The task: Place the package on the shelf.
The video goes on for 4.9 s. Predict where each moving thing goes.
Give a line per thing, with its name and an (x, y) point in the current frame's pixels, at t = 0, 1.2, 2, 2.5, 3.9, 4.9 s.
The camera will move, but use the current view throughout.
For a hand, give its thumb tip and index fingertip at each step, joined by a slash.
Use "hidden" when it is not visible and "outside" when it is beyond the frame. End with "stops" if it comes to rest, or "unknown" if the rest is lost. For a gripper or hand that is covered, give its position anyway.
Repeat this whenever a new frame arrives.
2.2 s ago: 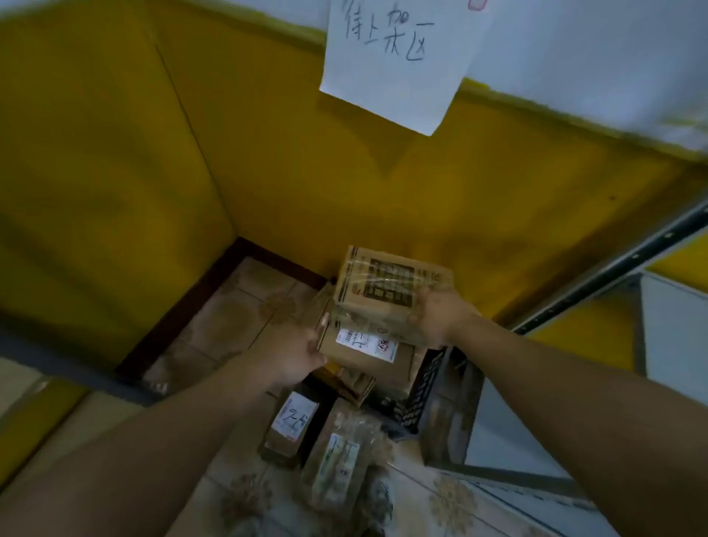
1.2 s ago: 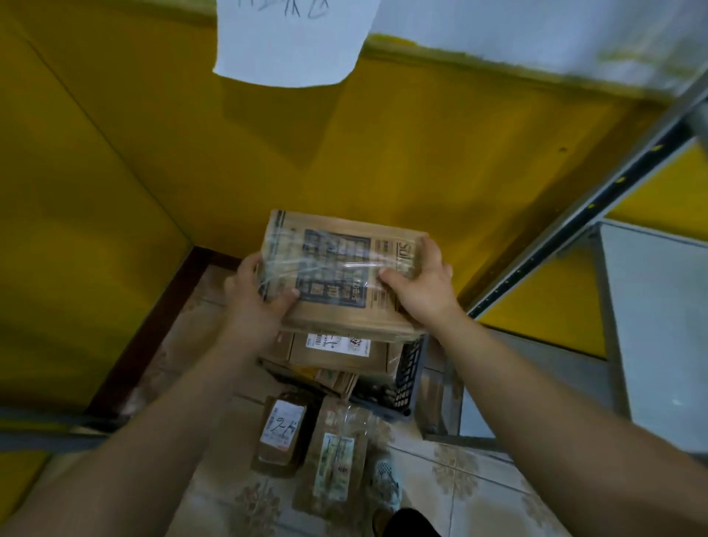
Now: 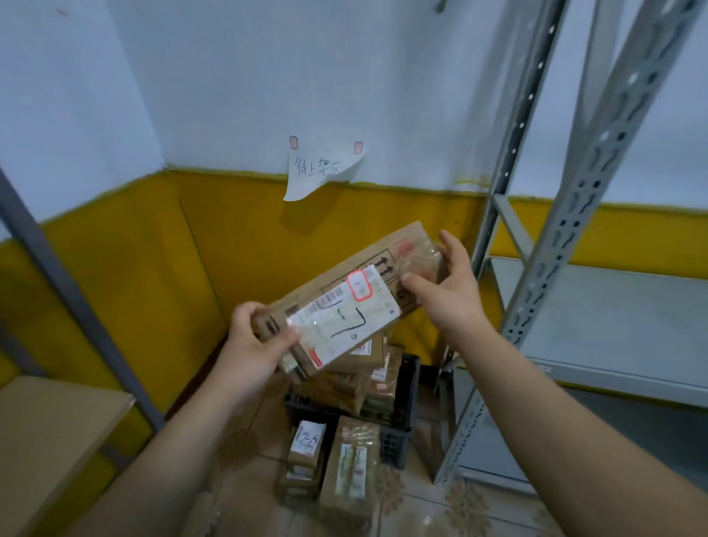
taped cardboard box with dark print: (348, 301) outside outside outside outside outside
left hand: (297, 324)/(271, 301) outside/(648, 527) outside outside outside outside
right hand: (402, 278)/(440, 229) outside outside outside outside outside

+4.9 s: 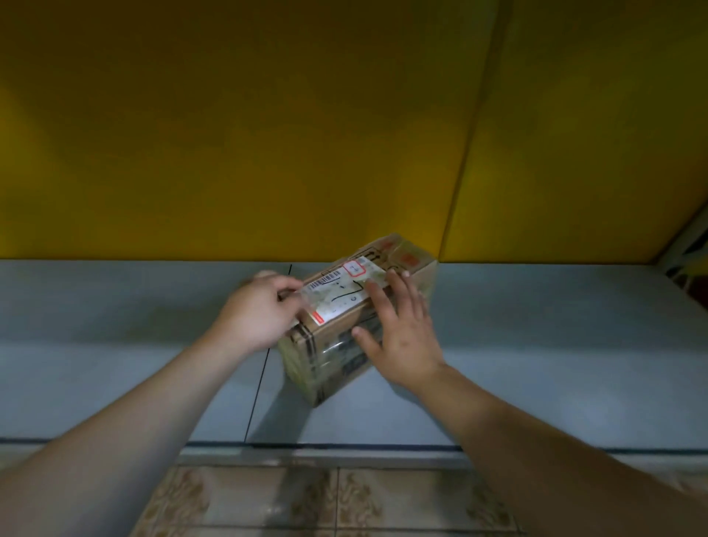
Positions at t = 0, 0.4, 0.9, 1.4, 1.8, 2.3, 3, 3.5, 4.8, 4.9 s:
taped cardboard box with dark print: (354, 316) (360, 307) (352, 270) (353, 253) (358, 256) (357, 255) (355, 258) (353, 257) outside outside
left hand: (310, 290)/(307, 278) (340, 330)/(332, 273) (325, 275)/(321, 237) (335, 269)/(321, 231) (334, 264)/(321, 227) (319, 255)/(281, 220) (300, 342)/(278, 317) (300, 343)/(278, 317) unknown
right hand: (354, 327)/(368, 276) (374, 381)/(387, 342) (370, 376)/(386, 337) (367, 385)/(383, 365) (367, 387)/(382, 365) (367, 388)/(384, 368) (344, 257)/(358, 197) (347, 259)/(355, 217) unknown

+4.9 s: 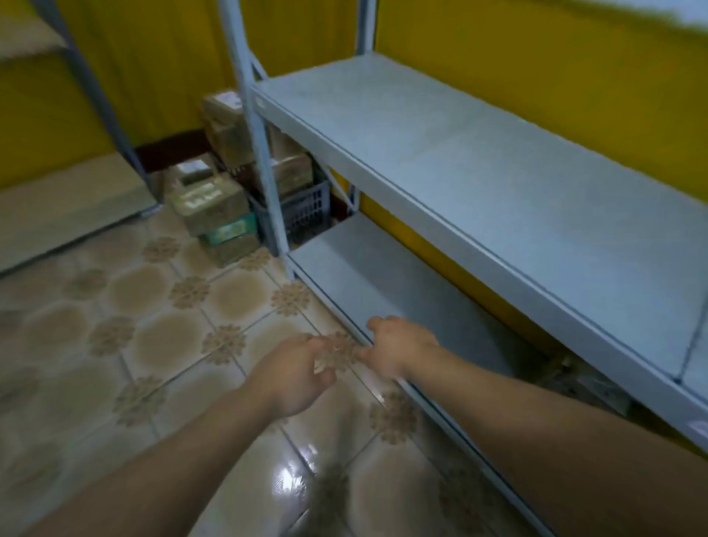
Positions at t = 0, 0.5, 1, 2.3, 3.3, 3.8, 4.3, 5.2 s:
flat brown box with white label: (226, 106) (226, 106) (226, 106) (226, 106) (234, 106) (214, 42) (177, 1) (192, 94)
flat brown box with white label and small red-edged sticker: hidden hidden hidden hidden hidden hidden (189, 34) (235, 107)
left hand: (337, 365)/(334, 332) (6, 173)/(22, 129) (11, 37)/(15, 28) (163, 52)/(167, 60) (213, 90)/(214, 98) (199, 13)/(193, 7) outside (173, 82)/(171, 75)
right hand: (354, 347)/(371, 325) (74, 98)/(142, 83) (76, 16)/(115, 12) (216, 61)/(233, 68) (238, 96)/(264, 96) (219, 42)/(234, 54) (189, 12)/(210, 25) (237, 114)/(265, 107)

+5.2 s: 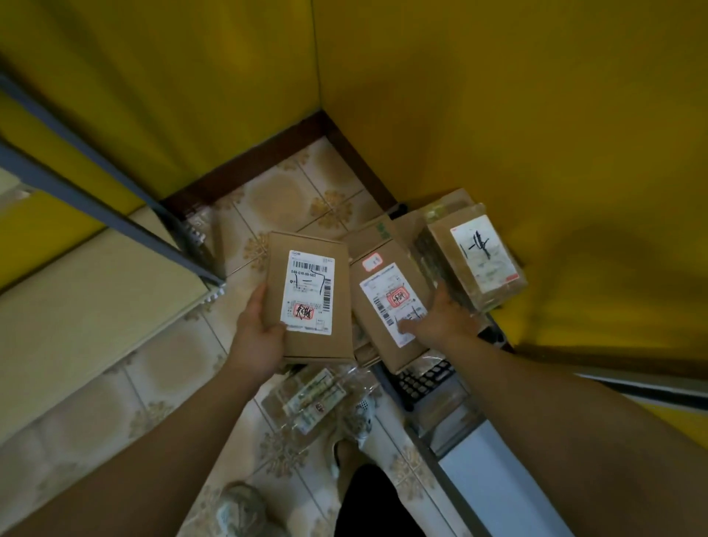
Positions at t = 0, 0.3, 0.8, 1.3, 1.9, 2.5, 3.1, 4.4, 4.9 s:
flat brown box with white label: (310, 297) (306, 300) (258, 266) outside hidden hidden hidden hidden hidden
flat brown box with white label and small red-edged sticker: (392, 304) (386, 315) (381, 274) (93, 361) hidden hidden hidden hidden hidden
left hand: (281, 319)/(270, 276) (275, 320)/(267, 275) (217, 287)/(211, 227) outside unknown
right hand: (395, 324)/(440, 278) (396, 327)/(438, 300) (417, 301)/(441, 268) (275, 350)/(473, 179) unknown

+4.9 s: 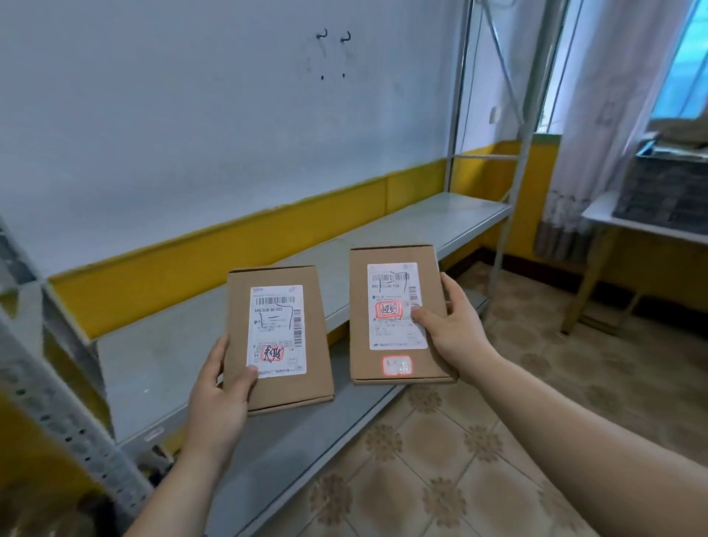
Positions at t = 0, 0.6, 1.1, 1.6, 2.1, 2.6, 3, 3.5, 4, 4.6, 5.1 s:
flat brown box with white label: (278, 337) (282, 294) (332, 256) (425, 226) (464, 206) (489, 225) (489, 265) (451, 285) (436, 313) (409, 340) (409, 339)
flat brown box with white label and small red-edged sticker: (397, 314) (356, 287) (388, 255) (470, 236) (503, 220) (521, 230) (520, 259) (476, 272) (453, 294) (424, 324) (425, 325)
left hand: (252, 363)/(226, 328) (263, 313)/(250, 294) (317, 270)/(303, 256) (409, 236)/(401, 224) (451, 213)/(447, 206) (480, 232)/(468, 224) (486, 269)/(470, 265) (452, 286)/(434, 284) (438, 315)/(423, 315) (410, 345)/(398, 342) (409, 345)/(397, 341)
right hand: (415, 307)/(437, 272) (364, 278)/(382, 259) (394, 246)/(405, 231) (477, 229)/(492, 221) (508, 214)/(524, 208) (525, 223)/(530, 216) (524, 250)/(523, 246) (477, 264)/(472, 258) (451, 286)/(444, 282) (425, 319)/(422, 312) (427, 320)/(425, 312)

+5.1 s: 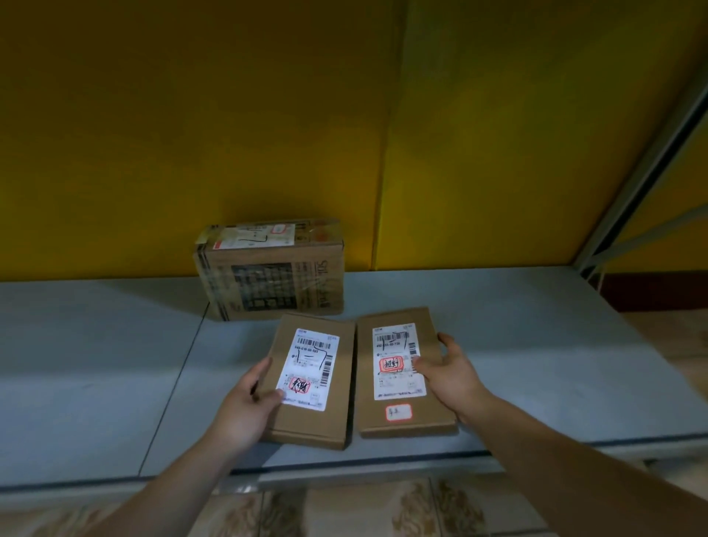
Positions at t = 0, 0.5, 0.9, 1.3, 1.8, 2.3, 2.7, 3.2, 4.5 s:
flat brown box with white label: (308, 376) (366, 368) (381, 355) (293, 374) (262, 386) (253, 397) stops
flat brown box with white label and small red-edged sticker: (402, 371) (467, 357) (469, 351) (455, 348) (413, 359) (415, 358) (421, 317) (412, 286) (407, 286)
left hand: (282, 393)/(268, 359) (394, 395)/(362, 352) (391, 398)/(379, 338) (283, 417)/(295, 366) (295, 423)/(290, 361) (309, 386)/(291, 345) stops
right hand: (413, 361)/(434, 334) (487, 349)/(506, 330) (466, 365)/(466, 337) (439, 357)/(450, 335) (396, 368)/(411, 339) (387, 399)/(390, 351) (372, 334)/(389, 308) (364, 295)/(383, 275) (354, 314)/(374, 283)

